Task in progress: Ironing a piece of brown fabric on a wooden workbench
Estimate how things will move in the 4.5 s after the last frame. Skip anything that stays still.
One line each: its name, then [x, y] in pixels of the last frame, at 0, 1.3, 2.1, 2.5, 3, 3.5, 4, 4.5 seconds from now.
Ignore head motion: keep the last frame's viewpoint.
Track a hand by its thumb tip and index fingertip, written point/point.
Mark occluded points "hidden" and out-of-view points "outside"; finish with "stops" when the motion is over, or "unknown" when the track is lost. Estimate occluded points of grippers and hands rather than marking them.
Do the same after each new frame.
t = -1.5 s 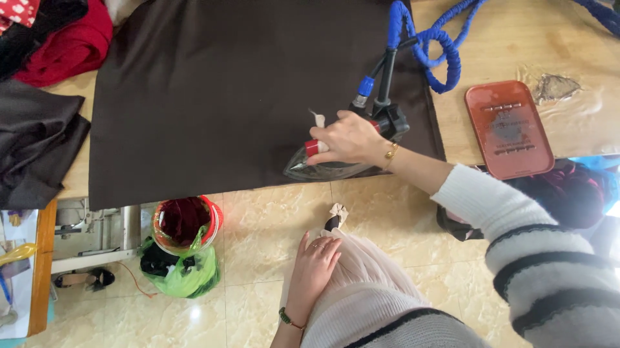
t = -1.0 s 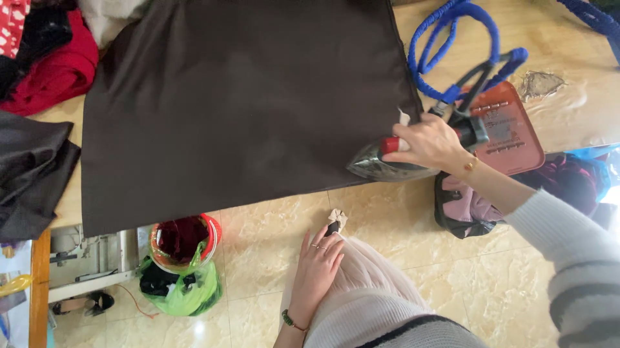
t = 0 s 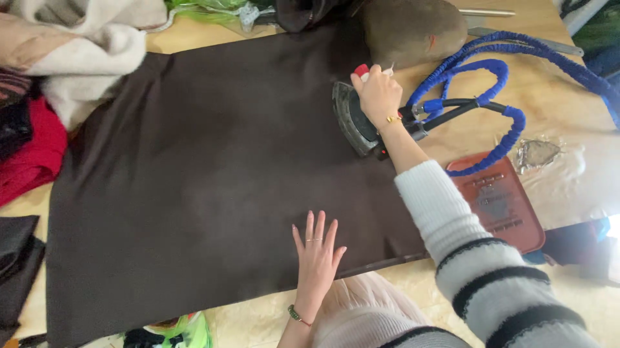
steam iron with red handle and blue hose: [370, 118] [375, 139] [359, 185] [335, 121] [322, 161] [269, 116] [246, 203] [254, 165]
left hand: [345, 247]/[335, 221] [325, 241]/[323, 211] [312, 245]/[317, 234] [311, 249]/[316, 239] [303, 247]/[307, 245] [286, 256]/[290, 249] [274, 268]/[275, 261] [269, 279]/[272, 270]
right hand: [353, 74]/[373, 81] [364, 106]/[387, 110] [335, 168]/[357, 163] [313, 94]/[336, 90] [288, 155]/[306, 140] [232, 107]/[254, 93] [208, 216]/[228, 194] [219, 171]/[238, 146]

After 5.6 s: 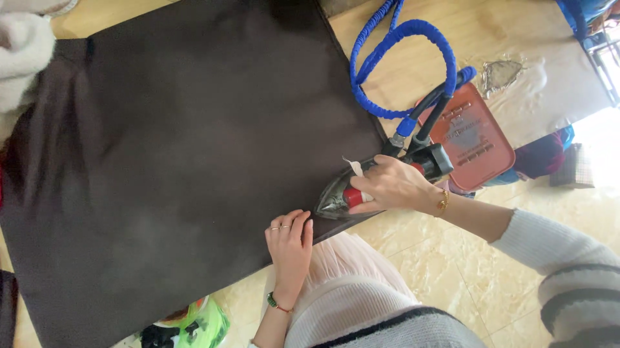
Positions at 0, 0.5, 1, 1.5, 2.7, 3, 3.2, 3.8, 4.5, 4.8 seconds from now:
steam iron with red handle and blue hose: [378, 188] [381, 184] [426, 204] [494, 132] [486, 132] [486, 132] [486, 132] [486, 132] [447, 143] [338, 140]
large brown fabric piece: [194, 155] [194, 155] [194, 155] [194, 155] [216, 167] [236, 184] [231, 182] [223, 180] stops
left hand: [309, 221]/[309, 214] [305, 222]/[297, 212] [302, 251]/[287, 219] [238, 279]/[204, 267] [50, 334]/[54, 327] outside outside [294, 209]/[275, 185] [289, 201]/[271, 179] [241, 128]/[228, 104]
right hand: [349, 213]/[366, 187] [356, 214]/[367, 186] [419, 197]/[402, 196] [492, 120]/[494, 100] [408, 184]/[410, 186] [417, 221]/[418, 218] [412, 217]/[412, 216] [465, 148]/[502, 112] [443, 133]/[447, 95] [311, 160]/[320, 125]

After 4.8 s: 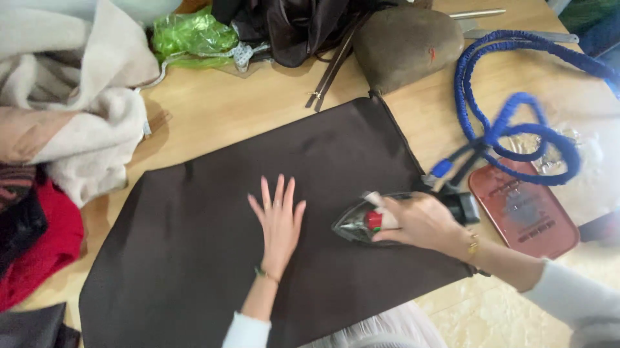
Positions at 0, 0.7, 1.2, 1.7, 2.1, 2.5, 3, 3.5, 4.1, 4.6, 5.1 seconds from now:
steam iron with red handle and blue hose: [399, 218] [377, 145] [366, 125] [380, 170] [358, 180] [314, 144] [310, 148] [392, 221] [367, 130] [368, 190] [308, 237]
large brown fabric piece: [276, 237] [276, 237] [276, 237] [276, 237] [276, 237] [276, 237] [276, 237] [276, 237] [276, 237] [276, 237] [290, 232]
brown zipper: [330, 72] [291, 72] stops
left hand: [305, 202]/[294, 180] [282, 94]/[271, 85] [294, 213]/[271, 192] [374, 285]/[356, 251] [373, 286]/[356, 255] [357, 287]/[340, 257] [355, 287]/[340, 259] [353, 285]/[340, 258] [365, 282]/[351, 256] [189, 311]/[162, 307] [107, 249]/[102, 259]
right hand: [374, 239]/[383, 204] [347, 150]/[370, 128] [336, 120]/[361, 103] [350, 172]/[370, 151] [323, 182]/[348, 165] [275, 141]/[294, 116] [273, 147]/[288, 123] [361, 238]/[390, 217] [334, 127]/[354, 106] [347, 212]/[357, 184] [279, 255]/[297, 230]

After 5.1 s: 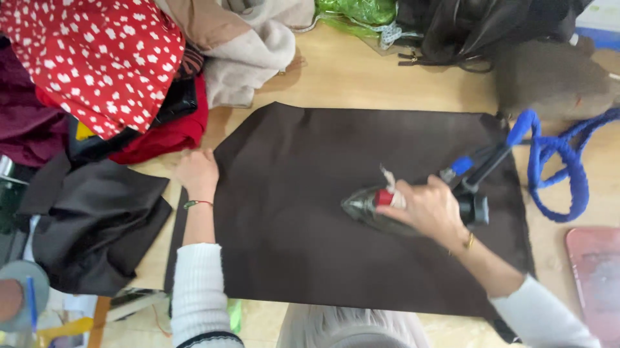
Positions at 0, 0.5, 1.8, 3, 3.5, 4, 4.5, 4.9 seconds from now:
steam iron with red handle and blue hose: [409, 208] [393, 153] [350, 127] [371, 220] [379, 136] [384, 190] [453, 181] [466, 139]
large brown fabric piece: [354, 208] [368, 213] [340, 202] stops
left hand: [210, 149]/[202, 157] [257, 131]/[257, 137] [301, 197]/[292, 171] [291, 193]/[278, 171] [341, 248]/[335, 215] [336, 241]/[326, 216] [372, 258]/[363, 223] [408, 264]/[396, 229]
right hand: [379, 212]/[403, 197] [362, 136]/[391, 131] [314, 109]/[339, 102] [333, 226]/[362, 208] [348, 120]/[375, 114] [349, 186]/[372, 171] [426, 165]/[453, 165] [441, 118]/[463, 115]

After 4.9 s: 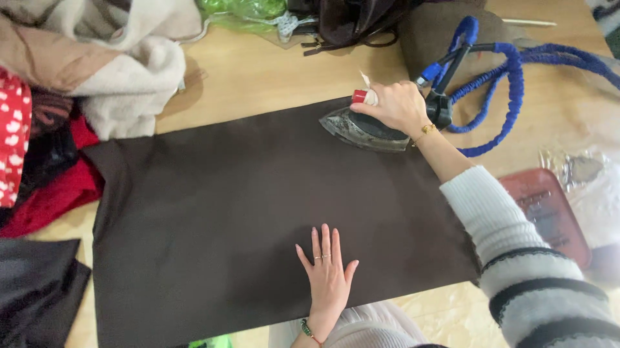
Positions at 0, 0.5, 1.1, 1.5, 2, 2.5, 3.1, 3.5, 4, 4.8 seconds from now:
steam iron with red handle and blue hose: [383, 121] [396, 130] [457, 220] [427, 148] [398, 134] [386, 127] [500, 245] [580, 220] stops
large brown fabric piece: [276, 217] [276, 217] [276, 217] [276, 217] [276, 217] [276, 217] [276, 217] [276, 217] [276, 217] [286, 209]
left hand: [357, 260]/[335, 229] [367, 252]/[341, 227] [365, 250]/[340, 226] [365, 251]/[340, 227] [364, 250]/[337, 227] [363, 249]/[336, 227] [357, 250]/[335, 229] [361, 251]/[338, 230] [364, 245]/[338, 224] [361, 243]/[335, 224]
right hand: [353, 106]/[376, 97] [359, 125]/[391, 114] [433, 255]/[449, 225] [391, 156]/[411, 134] [358, 130]/[383, 112] [350, 128]/[357, 88] [487, 234]/[453, 216] [578, 209]/[592, 192] [434, 101]/[419, 83] [406, 112]/[412, 102]

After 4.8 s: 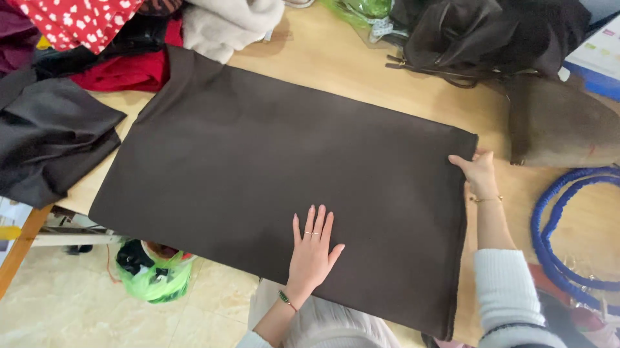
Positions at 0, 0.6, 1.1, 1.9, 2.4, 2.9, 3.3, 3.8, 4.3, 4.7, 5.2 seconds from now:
steam iron with red handle and blue hose: [572, 324] [572, 324] [572, 324] [297, 267] [179, 199] [177, 168] [172, 194] [213, 114] [222, 110] [229, 95] [189, 163]
large brown fabric piece: [295, 184] [341, 202] stops
left hand: [344, 243]/[331, 213] [399, 275]/[394, 242] [241, 233]/[219, 217] [163, 226]/[169, 214] [145, 204]/[150, 199] [158, 198]/[158, 190] [150, 192]/[152, 180] [150, 195]/[150, 181] [146, 194]/[147, 182] [147, 195]/[145, 182] [154, 198]/[152, 183]
right hand: [449, 155]/[459, 150] [527, 192]/[555, 180] unknown

